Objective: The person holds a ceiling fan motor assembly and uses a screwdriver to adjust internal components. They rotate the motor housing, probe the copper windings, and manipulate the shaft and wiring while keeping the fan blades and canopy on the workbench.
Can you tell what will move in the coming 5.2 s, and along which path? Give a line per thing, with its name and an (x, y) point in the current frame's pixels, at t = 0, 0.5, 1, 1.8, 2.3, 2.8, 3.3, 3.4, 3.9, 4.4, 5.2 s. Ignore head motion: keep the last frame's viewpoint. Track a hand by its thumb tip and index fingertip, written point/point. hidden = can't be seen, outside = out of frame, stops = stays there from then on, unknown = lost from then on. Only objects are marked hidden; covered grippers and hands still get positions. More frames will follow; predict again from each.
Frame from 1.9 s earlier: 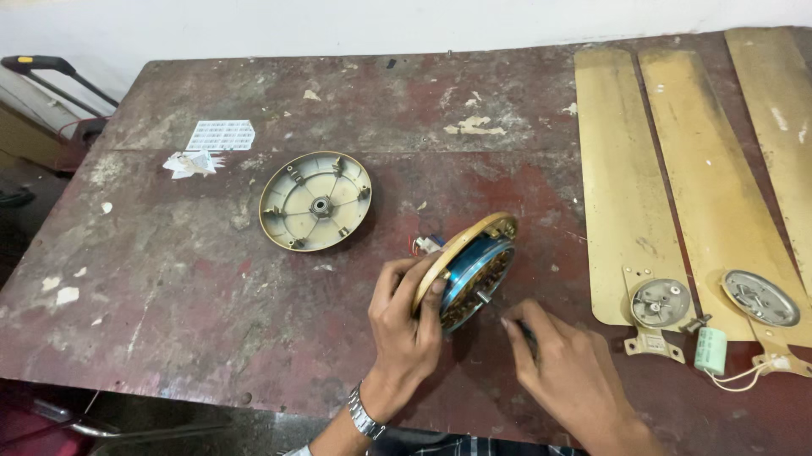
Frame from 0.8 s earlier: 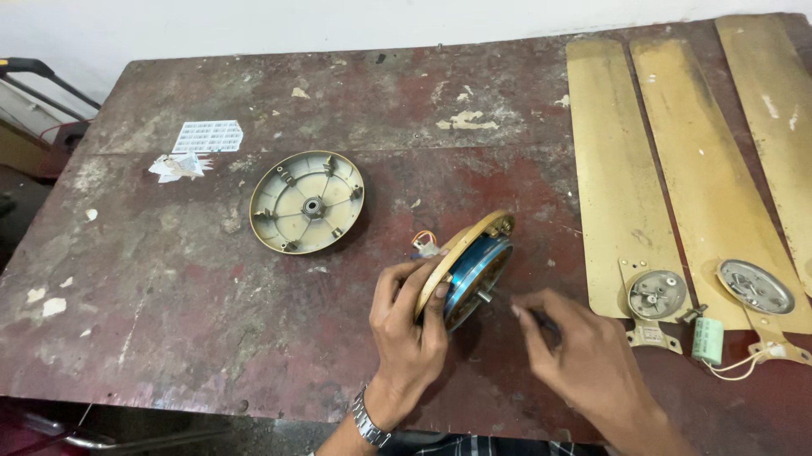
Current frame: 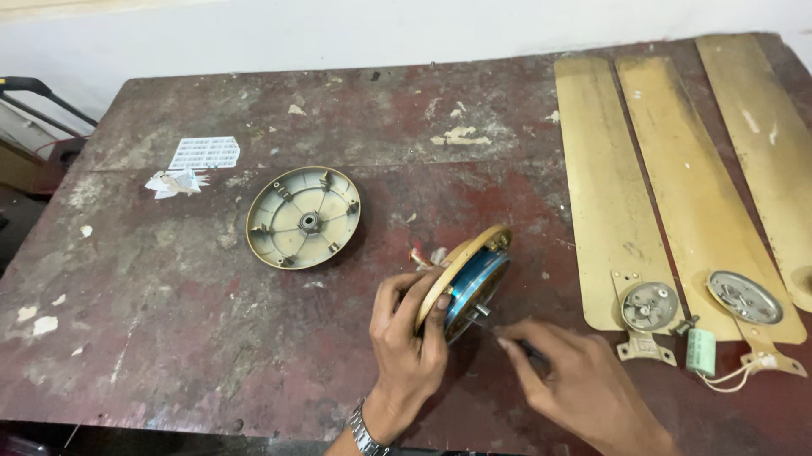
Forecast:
ceiling fan motor assembly: (467, 282) (473, 285) (474, 277) (473, 273) (438, 211) (435, 201) (433, 201) (436, 203) stops
black-handled screwdriver: (515, 342) (525, 332) (526, 328) (537, 334) (504, 280) (487, 242) (469, 267) (486, 238) (477, 267) (487, 260) (503, 253)
left hand: (445, 292)/(438, 270) (452, 296)/(449, 271) (456, 291)/(453, 265) (448, 277)/(443, 258) (411, 188)/(405, 179) (405, 172)/(404, 163) (410, 173)/(403, 165) (413, 177)/(407, 166) (429, 186)/(422, 172) stops
right hand: (510, 342)/(506, 318) (517, 334)/(519, 322) (527, 337)/(526, 322) (537, 341)/(538, 318) (509, 298)/(503, 259) (492, 261)/(486, 235) (478, 281)/(462, 254) (494, 264)/(487, 239) (481, 273)/(473, 249) (488, 271)/(480, 246) (496, 264)/(485, 231)

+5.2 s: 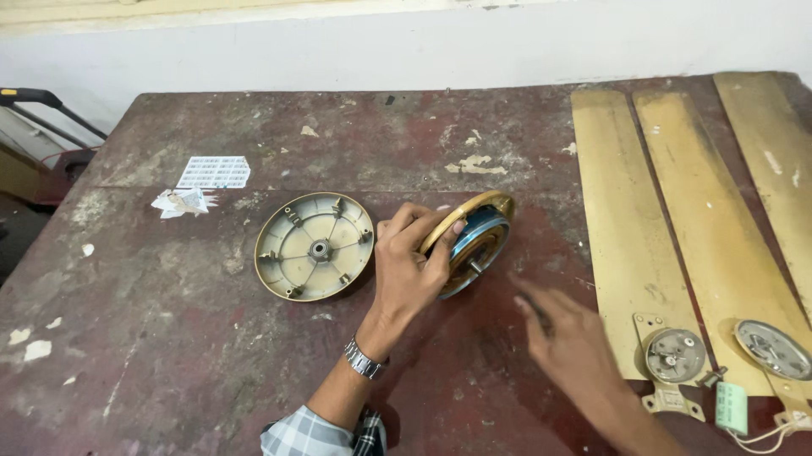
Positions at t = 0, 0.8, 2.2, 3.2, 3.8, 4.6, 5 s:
ceiling fan motor assembly: (468, 242) (473, 230) (471, 245) (474, 242) (478, 243) (478, 241) (488, 247)
black-handled screwdriver: (528, 299) (510, 306) (536, 229) (541, 242) (542, 241) (549, 276) (518, 285)
left hand: (457, 226)/(451, 211) (460, 218)/(456, 204) (460, 210)/(462, 207) (472, 236)/(462, 203) (472, 249)/(461, 205) (469, 216)/(464, 204) (481, 221)/(471, 211)
right hand: (520, 311)/(509, 275) (512, 316)/(502, 283) (537, 239)/(525, 248) (509, 257)/(524, 219) (505, 258)/(525, 220) (545, 269)/(542, 241) (529, 310)/(519, 277)

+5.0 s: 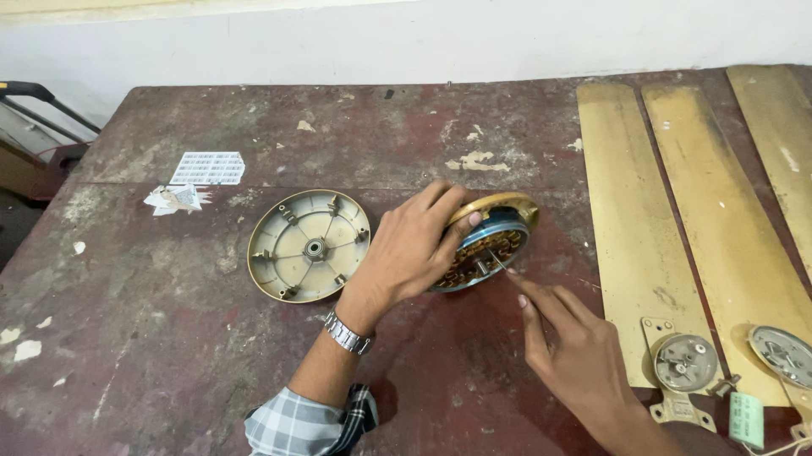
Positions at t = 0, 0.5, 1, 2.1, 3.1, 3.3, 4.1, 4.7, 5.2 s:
ceiling fan motor assembly: (485, 241) (486, 236) (486, 237) (482, 247) (478, 241) (477, 248) (475, 258) (479, 262) (494, 270)
black-handled screwdriver: (516, 280) (513, 276) (518, 283) (564, 219) (557, 209) (555, 217) (541, 251) (578, 248) (562, 283)
left hand: (477, 214)/(467, 202) (476, 214)/(467, 201) (488, 230)/(471, 206) (485, 237)/(472, 201) (452, 249)/(460, 187) (456, 254)/(462, 198) (462, 278)/(465, 225) (465, 280)/(456, 233) (466, 285)/(462, 246)
right hand: (528, 306)/(518, 271) (524, 303)/(511, 266) (520, 298)/(516, 271) (524, 225)/(520, 216) (534, 214)/(523, 205) (532, 218)/(522, 209) (500, 262)/(518, 203) (534, 261)/(560, 214) (530, 285)/(556, 230)

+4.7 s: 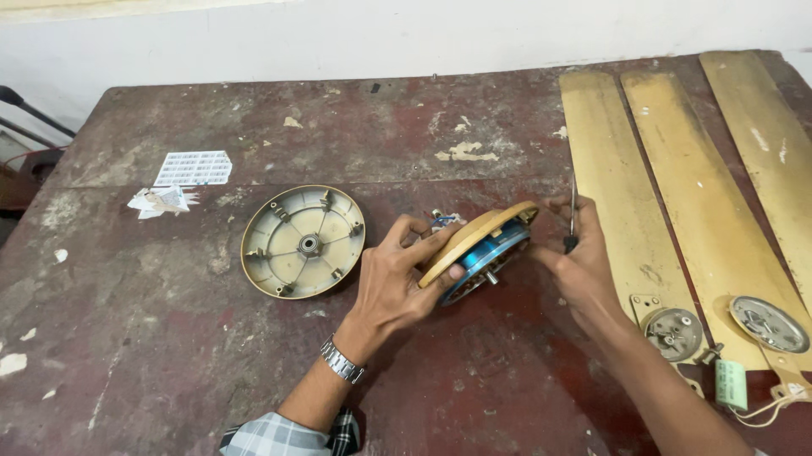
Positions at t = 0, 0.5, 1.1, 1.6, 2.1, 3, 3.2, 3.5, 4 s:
ceiling fan motor assembly: (480, 251) (493, 258) (482, 241) (475, 242) (473, 239) stops
black-handled screwdriver: (572, 233) (559, 267) (560, 255) (552, 257) (550, 256) (545, 278) (541, 280) (535, 289) (511, 289)
left hand: (467, 269)/(455, 223) (468, 274)/(462, 236) (453, 252)/(422, 218) (453, 250)/(416, 222) (444, 252)/(414, 223) (454, 256)/(409, 227) (434, 252)/(413, 226) (416, 245)/(408, 225) (430, 253)/(416, 231)
right hand: (531, 248)/(554, 201) (528, 272)/(552, 216) (504, 264)/(536, 225) (493, 267)/(528, 220) (496, 266)/(544, 198) (513, 262)/(528, 228) (513, 263)/(523, 236) (511, 266)/(514, 239) (480, 284)/(469, 256)

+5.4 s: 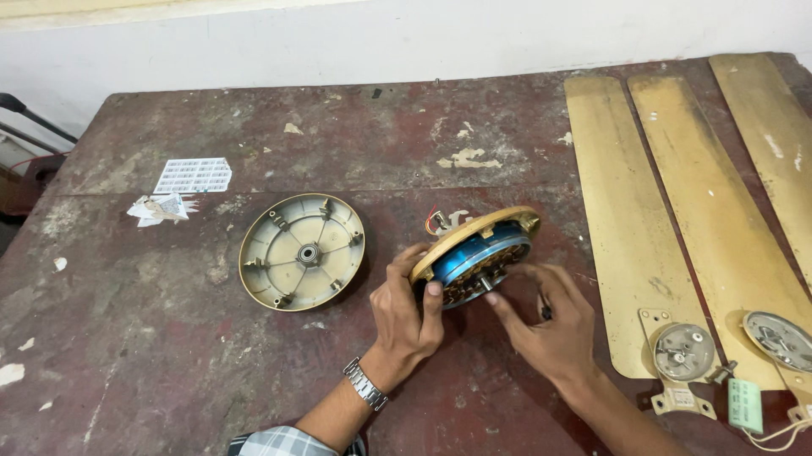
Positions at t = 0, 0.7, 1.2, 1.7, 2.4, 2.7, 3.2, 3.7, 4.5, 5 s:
ceiling fan motor assembly: (477, 253) (500, 273) (494, 265) (487, 268) (467, 267) (468, 272) (467, 276) (469, 277) (471, 280) (483, 305)
black-handled screwdriver: (543, 304) (521, 311) (510, 303) (576, 304) (558, 285) (559, 286) (560, 296) (560, 297) (565, 297) (584, 274)
left hand: (436, 278)/(419, 257) (476, 299)/(468, 254) (450, 274)/(452, 247) (474, 303)/(445, 253) (439, 253)/(422, 253) (439, 259)/(422, 254) (443, 261)/(423, 259) (424, 287)/(420, 255) (442, 277)/(425, 255) (435, 284)/(438, 262)
right hand: (495, 296)/(514, 270) (505, 297)/(509, 300) (501, 300)/(508, 305) (537, 285)/(551, 268) (516, 276)/(522, 250) (515, 274)/(520, 258) (513, 293)/(523, 259) (521, 296)/(533, 255) (529, 298)/(536, 254) (559, 269)/(535, 278)

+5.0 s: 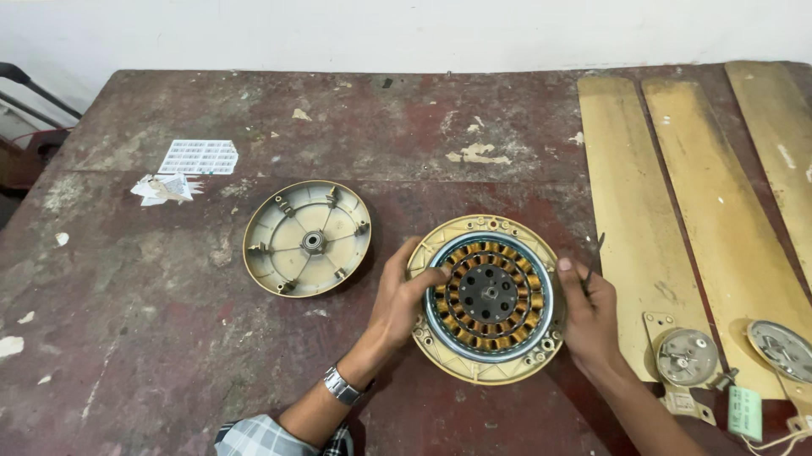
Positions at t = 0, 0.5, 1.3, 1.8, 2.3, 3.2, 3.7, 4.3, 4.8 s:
left hand: (440, 276)/(443, 255) (440, 250)/(449, 256) (452, 298)/(432, 245) (449, 286)/(437, 251) (444, 285)/(436, 250) (448, 263)/(441, 254) (441, 295)/(436, 249) (438, 276)/(438, 255) (449, 269)/(440, 254)

